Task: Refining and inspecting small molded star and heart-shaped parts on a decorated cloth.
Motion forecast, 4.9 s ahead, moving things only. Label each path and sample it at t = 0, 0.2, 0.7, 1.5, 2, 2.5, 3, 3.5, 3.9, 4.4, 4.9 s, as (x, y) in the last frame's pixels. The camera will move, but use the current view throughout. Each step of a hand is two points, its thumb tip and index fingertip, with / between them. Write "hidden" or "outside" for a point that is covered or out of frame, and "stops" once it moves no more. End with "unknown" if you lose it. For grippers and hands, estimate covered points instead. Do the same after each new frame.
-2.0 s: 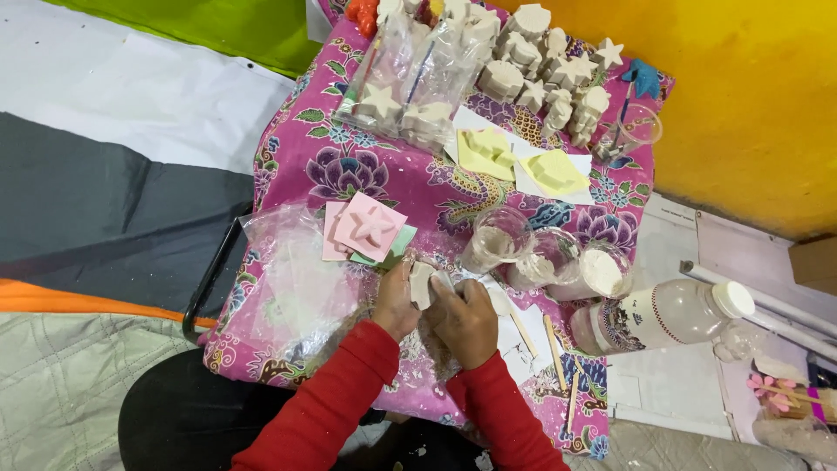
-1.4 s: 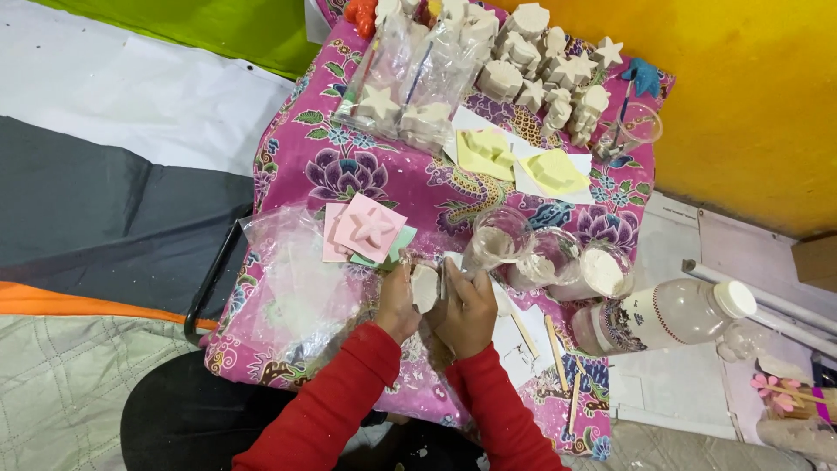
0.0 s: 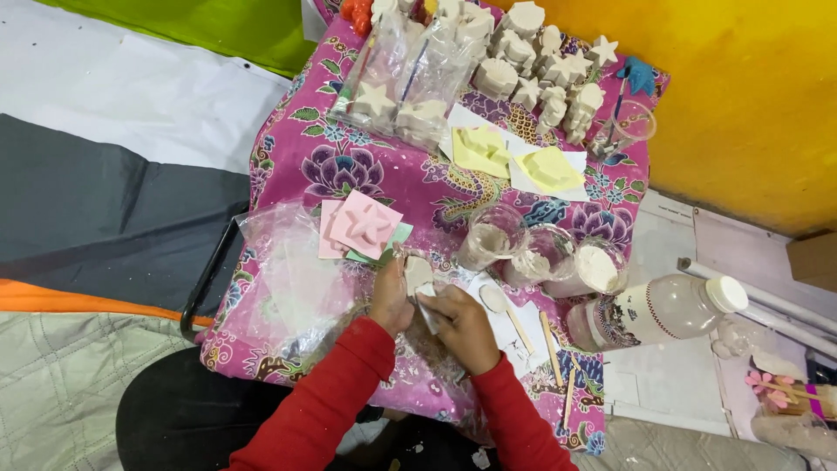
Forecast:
small folded piece of sandpaper: (426, 296) (424, 293) (432, 294) (429, 292) (433, 285) (432, 279) (421, 283) (432, 280) (434, 281) stops
right hand: (431, 315)/(418, 297) (427, 299)/(421, 279) (438, 301)/(429, 279) (440, 300)/(423, 285) (444, 293)/(425, 283) (442, 284)/(425, 273) (438, 285)/(416, 274) (447, 285)/(431, 269) (445, 288)/(428, 277) (450, 290)/(432, 276) (451, 286)/(435, 274)

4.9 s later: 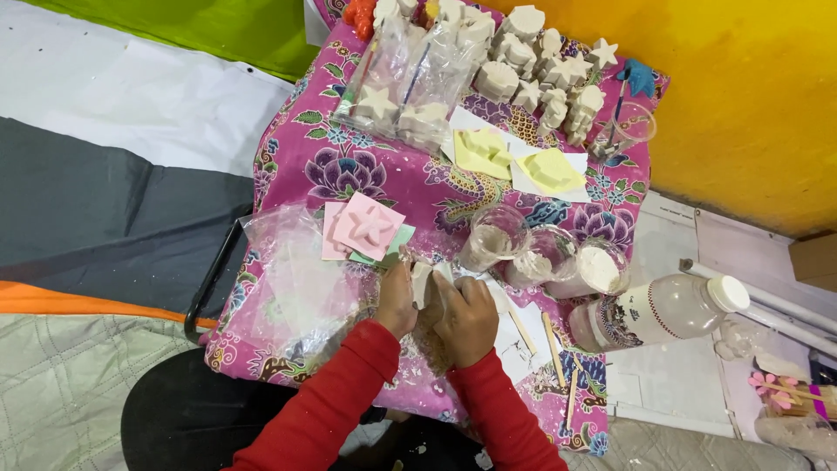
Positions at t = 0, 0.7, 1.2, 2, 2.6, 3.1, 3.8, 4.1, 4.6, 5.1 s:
white plaster seashell casting: (420, 281) (418, 283) (419, 281) (417, 283) (418, 286) (426, 291) (426, 291) (437, 283) (432, 291) (430, 289)
small folded piece of sandpaper: (439, 279) (434, 288) (435, 292) (436, 287) (437, 283) (446, 282) (450, 292) (463, 278) (453, 282) (449, 286)
left hand: (402, 267)/(418, 267) (403, 262)/(422, 266) (406, 261)/(418, 268) (402, 255)/(408, 271) (405, 264)/(415, 268) (411, 263)/(429, 266) (435, 278)/(431, 277) (448, 275)/(448, 264) (438, 266)/(438, 271) (434, 265)/(435, 273)
right hand: (450, 284)/(435, 273) (442, 299)/(430, 283) (447, 304)/(432, 288) (446, 295)/(431, 282) (448, 289)/(429, 277) (461, 290)/(440, 271) (452, 295)/(447, 277) (467, 284)/(463, 264) (462, 286)/(451, 266) (455, 291)/(444, 273)

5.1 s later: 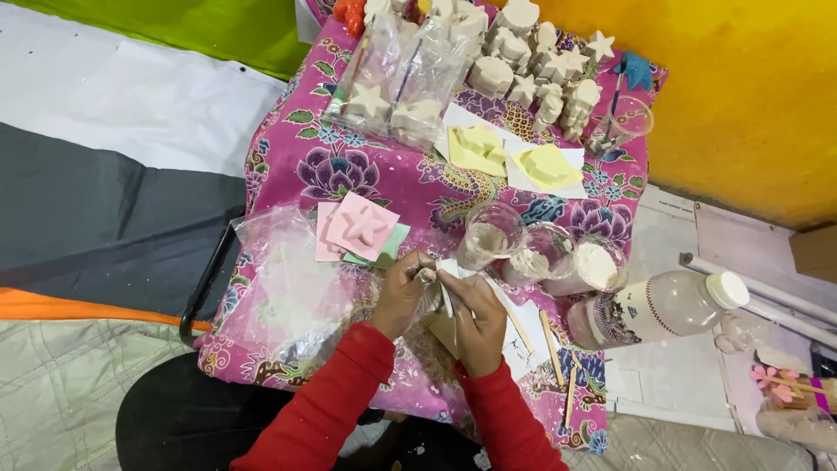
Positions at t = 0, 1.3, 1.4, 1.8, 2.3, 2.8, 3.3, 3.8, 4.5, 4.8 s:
left hand: (431, 264)/(433, 272) (414, 252)/(403, 252) (416, 253)/(406, 249) (403, 243)/(417, 250) (414, 264)/(409, 258) (414, 263)/(418, 261) (419, 260)/(422, 259) (413, 261)/(418, 265) (414, 263)/(421, 266) (428, 262)/(434, 267)
right hand: (453, 291)/(441, 272) (446, 281)/(434, 259) (441, 281)/(434, 259) (445, 285)/(438, 263) (465, 283)/(473, 258) (445, 288)/(447, 272) (448, 289)/(437, 281) (451, 291)/(440, 283) (461, 291)/(458, 281) (457, 293)/(453, 283)

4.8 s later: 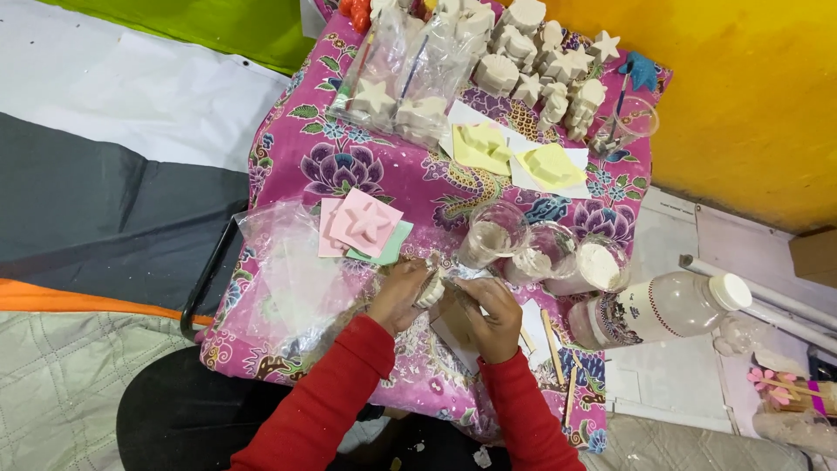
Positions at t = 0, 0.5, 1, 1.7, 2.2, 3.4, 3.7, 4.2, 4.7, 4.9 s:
white plaster seashell casting: (430, 289) (432, 290) (434, 288) (434, 297) (435, 301) (437, 300) (436, 299) (437, 300) (440, 307) (442, 310)
small folded piece of sandpaper: (454, 285) (453, 286) (453, 289) (463, 301) (452, 298) (457, 296) (459, 298) (458, 302) stops
left hand: (429, 261)/(435, 266) (424, 265)/(428, 272) (425, 269)/(427, 276) (441, 264)/(450, 273) (436, 278)/(440, 270) (444, 267)/(448, 276) (443, 264)/(446, 273) (445, 268)/(444, 279) (445, 273)/(451, 284) (455, 284)/(452, 295)
right hand: (458, 292)/(454, 282) (456, 292)/(448, 285) (461, 291)/(451, 287) (459, 304)/(461, 297) (460, 300)/(452, 294) (465, 297)/(458, 293) (467, 300)/(460, 297) stops

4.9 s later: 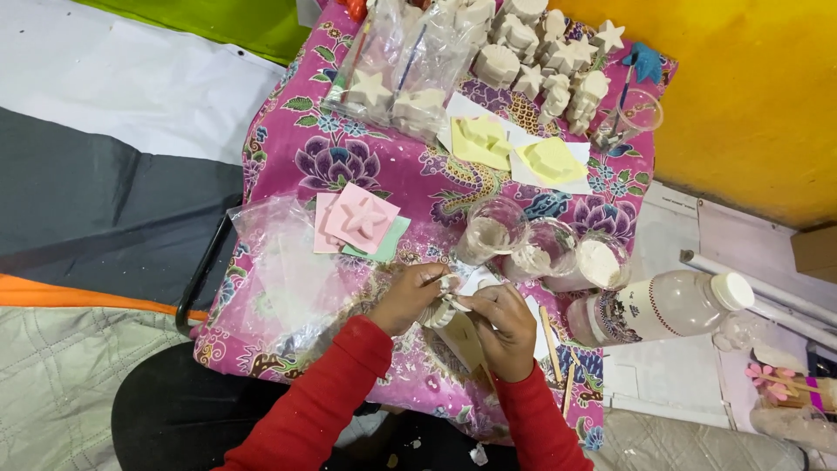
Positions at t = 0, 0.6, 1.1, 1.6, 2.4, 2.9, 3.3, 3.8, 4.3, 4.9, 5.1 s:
white plaster seashell casting: (441, 306) (439, 306) (432, 285) (435, 279) (435, 277) stops
small folded piece of sandpaper: (458, 302) (455, 305) (478, 302) (457, 295) (452, 292) (450, 297) (448, 298) (459, 301) (473, 291) (467, 283) (466, 289)
left hand: (454, 280)/(451, 291) (451, 275)/(446, 287) (438, 278)/(446, 266) (437, 253)/(438, 263) (443, 254)/(443, 266) (440, 249)/(431, 252) (432, 258)/(430, 271) (434, 250)/(432, 263) stops
right hand: (464, 303)/(458, 300) (463, 302)/(452, 301) (477, 301)/(476, 299) (461, 294)/(456, 291) (461, 292)/(454, 287) (460, 295)/(452, 296) (462, 294)/(452, 296) (459, 299)/(466, 299) (477, 294)/(476, 273) (465, 297)/(466, 271) (454, 294)/(462, 278)

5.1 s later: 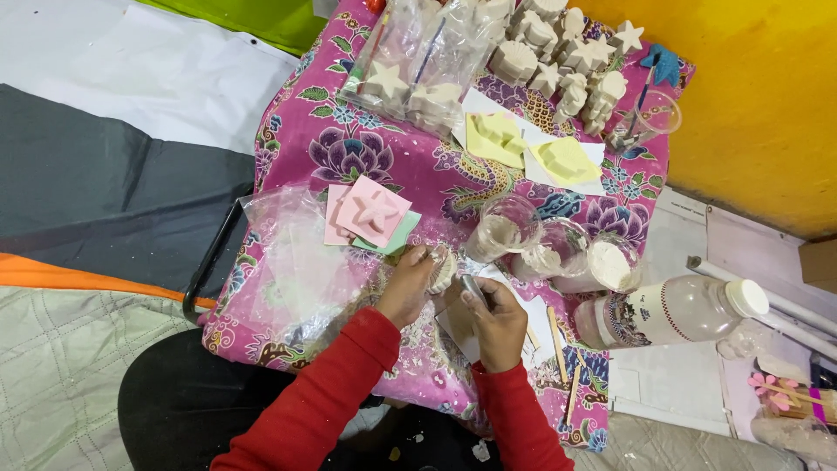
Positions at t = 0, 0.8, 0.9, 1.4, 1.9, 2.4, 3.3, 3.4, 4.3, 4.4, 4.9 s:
small folded piece of sandpaper: (473, 289) (464, 294) (465, 294) (450, 286) (448, 284) (441, 282) (472, 276) (473, 276) (467, 278) (465, 281) (459, 269)
left hand: (439, 248)/(438, 256) (439, 248)/(438, 258) (435, 252)/(433, 261) (440, 244)/(441, 247) (435, 250)/(432, 249) (424, 245)/(425, 248) (447, 264)/(450, 250) (446, 264)/(447, 250) (444, 259)/(446, 251) (447, 257)/(449, 250) (424, 244)/(447, 246)
right hand: (461, 294)/(470, 278) (455, 289)/(457, 283) (454, 286)/(455, 280) (453, 288)/(448, 283) (451, 283)/(443, 279) (447, 284)/(435, 280) (462, 280)/(470, 273) (463, 276)/(471, 271) (467, 270)/(488, 258) (462, 274)/(482, 266) (439, 278)/(455, 261)

